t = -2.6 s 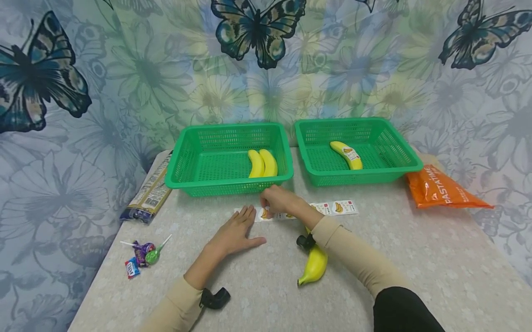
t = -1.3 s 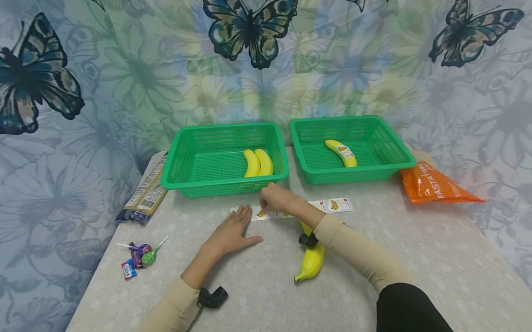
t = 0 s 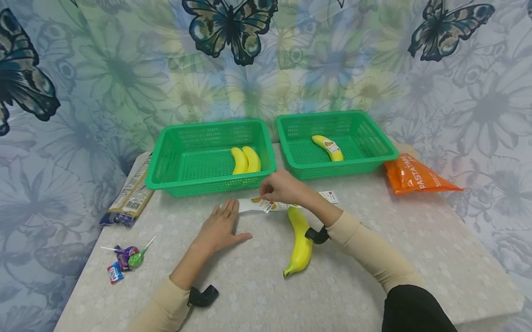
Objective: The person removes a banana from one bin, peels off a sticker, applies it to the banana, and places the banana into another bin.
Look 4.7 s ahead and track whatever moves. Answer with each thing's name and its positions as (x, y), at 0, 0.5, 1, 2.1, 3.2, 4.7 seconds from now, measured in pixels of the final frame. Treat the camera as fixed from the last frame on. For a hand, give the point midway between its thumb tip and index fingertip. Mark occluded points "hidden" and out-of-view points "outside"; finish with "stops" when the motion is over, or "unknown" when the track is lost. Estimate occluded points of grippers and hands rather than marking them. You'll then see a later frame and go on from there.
white banana label sticker: (260, 202) (263, 202) (271, 206) (301, 232) stops
left hand: (237, 218) (254, 220) (289, 231) (291, 231) unknown
right hand: (255, 198) (258, 197) (262, 200) (297, 223) stops

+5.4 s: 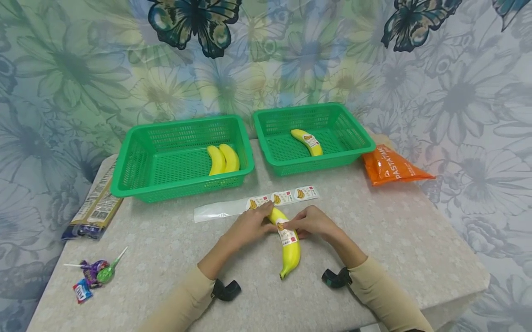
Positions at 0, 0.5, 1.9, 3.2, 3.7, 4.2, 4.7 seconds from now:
yellow banana: (290, 244) (290, 243) (308, 128) (320, 142) stops
white banana label sticker: (287, 232) (286, 232) (305, 122) (319, 141) stops
left hand: (270, 214) (274, 153) (270, 147) (268, 150) (267, 157) (135, 159) (119, 172)
right hand: (279, 227) (279, 228) (297, 119) (312, 140) stops

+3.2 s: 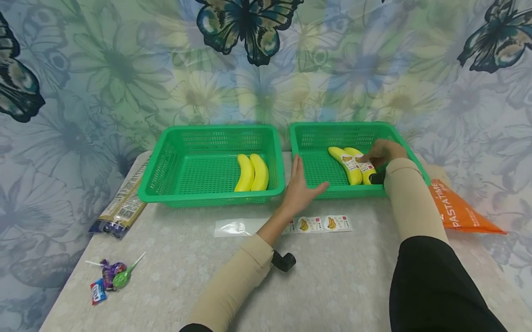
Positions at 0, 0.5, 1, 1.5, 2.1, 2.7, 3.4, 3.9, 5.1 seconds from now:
yellow banana: (247, 172) (247, 172) (247, 172) (247, 172) (247, 172) (247, 172) (247, 172) (242, 173) (261, 180)
left hand: (306, 168) (305, 178) (167, 165) (151, 175) (150, 175) unknown
right hand: (354, 160) (355, 160) (356, 160) (355, 156) (305, 142) (230, 144) (233, 161) (231, 160) (248, 169)

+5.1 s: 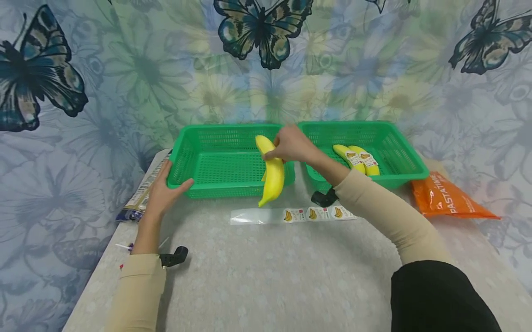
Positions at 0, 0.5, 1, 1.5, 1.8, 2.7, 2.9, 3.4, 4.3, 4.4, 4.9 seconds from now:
yellow banana: (274, 170) (303, 233) (316, 258) (316, 261) stops
right hand: (263, 160) (292, 213) (305, 239) (304, 243) (304, 242) (302, 244) (303, 244) (304, 235) (280, 218) (280, 218) (281, 213)

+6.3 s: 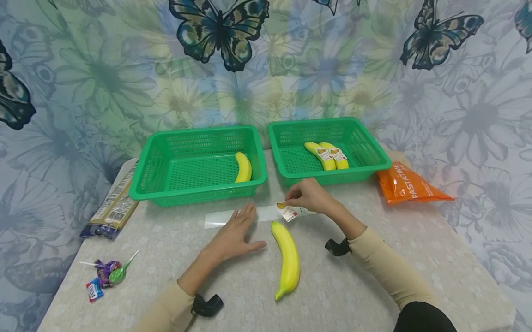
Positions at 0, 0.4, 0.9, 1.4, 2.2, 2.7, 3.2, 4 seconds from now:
white banana label sticker: (288, 211) (291, 212) (294, 215) (291, 244) (289, 250) stops
left hand: (254, 225) (276, 246) (278, 250) (279, 250) (277, 241) stops
right hand: (278, 204) (282, 203) (286, 207) (285, 236) (283, 242) stops

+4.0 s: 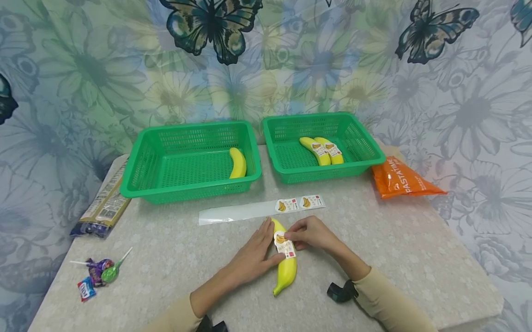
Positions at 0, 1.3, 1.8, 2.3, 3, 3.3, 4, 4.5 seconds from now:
yellow banana: (287, 256) (291, 257) (291, 256) (290, 257) (305, 244) (331, 193) (312, 137) (308, 151)
white banana label sticker: (284, 244) (288, 246) (288, 246) (288, 248) (302, 235) (328, 186) (308, 129) (306, 149)
left hand: (272, 238) (272, 228) (273, 195) (277, 154) stops
right hand: (279, 237) (280, 240) (280, 241) (280, 243) (292, 229) (316, 178) (299, 125) (297, 148)

